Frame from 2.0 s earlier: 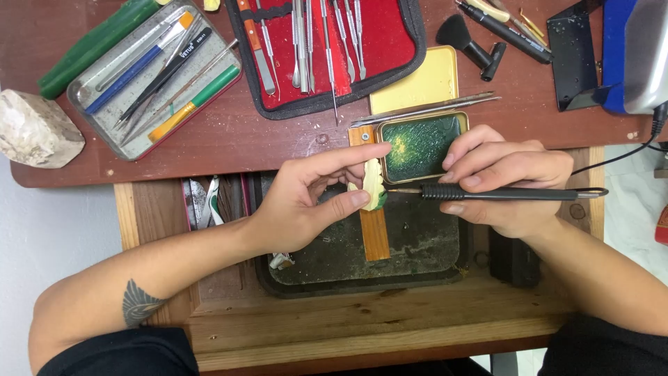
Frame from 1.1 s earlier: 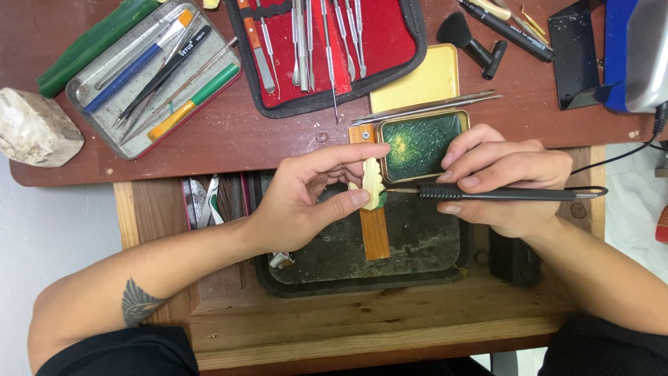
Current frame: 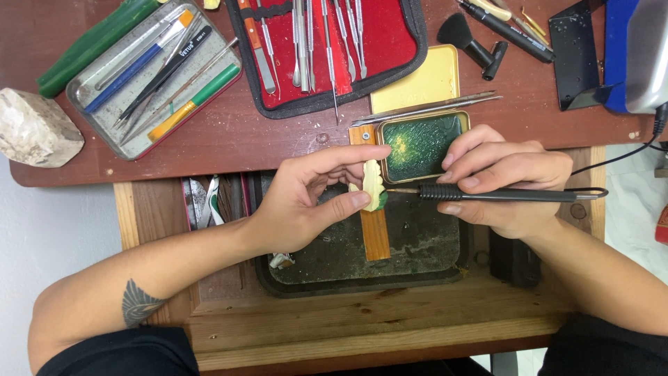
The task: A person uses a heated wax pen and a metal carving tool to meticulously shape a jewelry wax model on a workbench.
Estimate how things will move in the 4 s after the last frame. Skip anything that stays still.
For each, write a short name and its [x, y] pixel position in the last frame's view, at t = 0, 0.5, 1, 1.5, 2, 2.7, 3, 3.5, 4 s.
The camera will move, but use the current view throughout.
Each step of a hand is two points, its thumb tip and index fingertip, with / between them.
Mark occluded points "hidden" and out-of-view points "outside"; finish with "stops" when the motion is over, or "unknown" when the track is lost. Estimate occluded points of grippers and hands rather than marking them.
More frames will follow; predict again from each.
cream dental cast with green wax: [373, 186] [370, 181] [362, 174] [366, 170] [366, 172] stops
black corded heated wax pen: [490, 193] [512, 172] [508, 159] [498, 161] stops
left hand: [368, 196]/[383, 153] [362, 188]/[375, 142] [374, 213]/[376, 138] [375, 203]/[374, 139] [371, 198]/[377, 146] stops
right hand: [443, 213]/[463, 192] [458, 179]/[481, 157] [452, 157]/[473, 143] [443, 152]/[464, 146] stops

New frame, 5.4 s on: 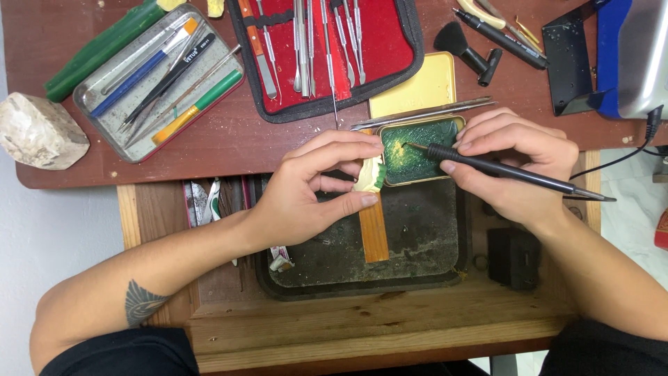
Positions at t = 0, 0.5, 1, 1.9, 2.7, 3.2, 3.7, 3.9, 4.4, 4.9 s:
cream dental cast with green wax: [369, 174] [370, 176] [374, 188] [374, 187] [374, 185] [374, 186] stops
black corded heated wax pen: [495, 168] [513, 184] [502, 192] [493, 169] [510, 179] [504, 192] [499, 195] [497, 194] [496, 192] [491, 191]
left hand: [372, 201]/[379, 151] [371, 200]/[381, 151] [376, 212]/[384, 164] [376, 212]/[384, 165] [375, 210]/[383, 161] [375, 209]/[384, 161] [376, 210]/[384, 162] [375, 209]/[385, 162] [376, 216]/[386, 171] [376, 212]/[387, 167]
right hand: [442, 157]/[461, 153] [463, 190]/[490, 164] [457, 206]/[475, 183] [439, 157]/[459, 153] [457, 175]/[482, 162] [454, 198]/[477, 178] [456, 210]/[473, 188] [452, 209]/[470, 189] [451, 208]/[468, 185] [445, 206]/[462, 185]

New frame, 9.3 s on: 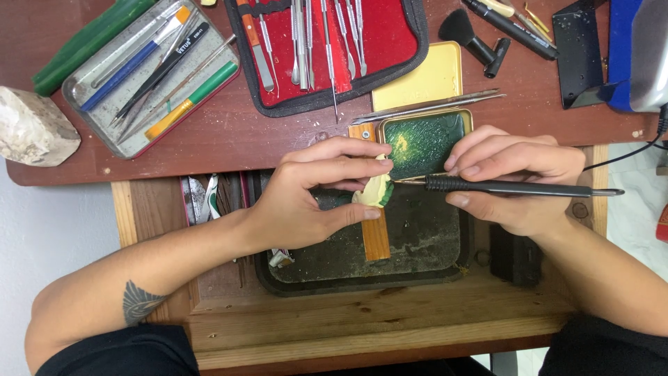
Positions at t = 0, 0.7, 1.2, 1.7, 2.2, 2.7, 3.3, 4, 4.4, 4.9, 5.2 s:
black corded heated wax pen: [497, 186] [497, 188] [497, 186] [498, 184] [498, 185] [508, 183] [492, 196] [494, 196] [495, 198] [495, 202] [499, 203]
right hand: [449, 200]/[465, 178] [449, 202]/[466, 179] [449, 199]/[466, 179] [451, 195]/[467, 174] [450, 198]/[467, 177] [459, 195]/[477, 173] [443, 213]/[462, 190] [445, 213]/[466, 188] [448, 216]/[465, 190] [447, 219]/[468, 197] [452, 219]/[473, 199]

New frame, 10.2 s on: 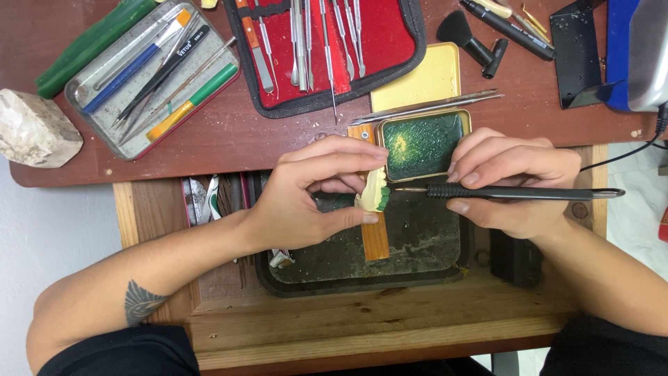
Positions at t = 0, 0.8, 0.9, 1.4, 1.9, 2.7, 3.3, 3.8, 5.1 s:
black corded heated wax pen: [498, 192] [514, 179] [514, 179] [502, 190] [492, 200] [488, 202] stops
left hand: [377, 223]/[381, 164] [369, 216]/[378, 157] [370, 216]/[376, 157] [373, 212]/[363, 173] [381, 213]/[370, 198] [381, 216]/[367, 199] stops
right hand: [447, 205]/[467, 185] [474, 193]/[493, 169] [473, 194]/[492, 170] [459, 209]/[478, 180] [444, 212]/[465, 194] [438, 218]/[458, 198] [437, 218]/[457, 196] [439, 218]/[460, 198] [436, 212]/[459, 192]

